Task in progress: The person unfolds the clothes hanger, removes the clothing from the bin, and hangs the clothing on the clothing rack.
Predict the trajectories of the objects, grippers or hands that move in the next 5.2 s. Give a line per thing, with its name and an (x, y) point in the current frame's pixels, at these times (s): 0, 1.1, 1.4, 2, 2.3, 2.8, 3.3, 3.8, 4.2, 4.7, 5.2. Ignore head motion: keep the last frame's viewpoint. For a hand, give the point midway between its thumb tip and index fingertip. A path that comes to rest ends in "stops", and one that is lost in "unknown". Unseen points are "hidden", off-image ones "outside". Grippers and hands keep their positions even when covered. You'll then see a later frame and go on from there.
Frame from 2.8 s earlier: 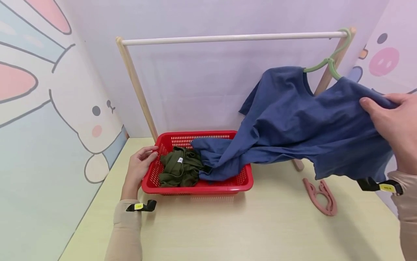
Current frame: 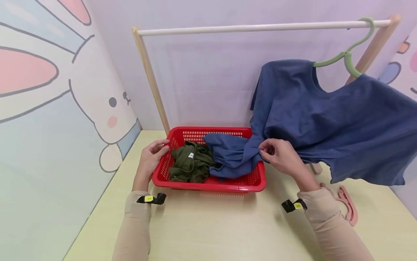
blue T-shirt: (316, 126) (322, 117) (321, 115) (321, 115) (321, 115) (320, 122) (320, 123) (321, 122) (324, 117) (328, 113) (327, 120)
right hand: (262, 153) (309, 126) (312, 122) (299, 122) (270, 134) (261, 149) (262, 153) (268, 148) (293, 135) (320, 126) (318, 123)

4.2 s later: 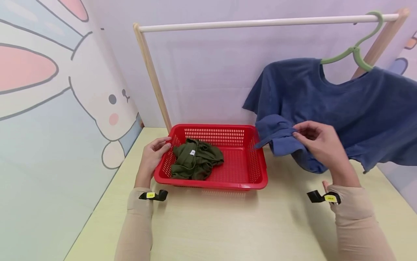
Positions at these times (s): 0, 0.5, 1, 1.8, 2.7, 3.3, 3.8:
pink folding hanger: (326, 187) (326, 187) (326, 187) (326, 187) (326, 187) (326, 187) (347, 205)
right hand: (296, 133) (323, 124) (322, 121) (373, 123) (365, 172) (351, 184) (345, 195)

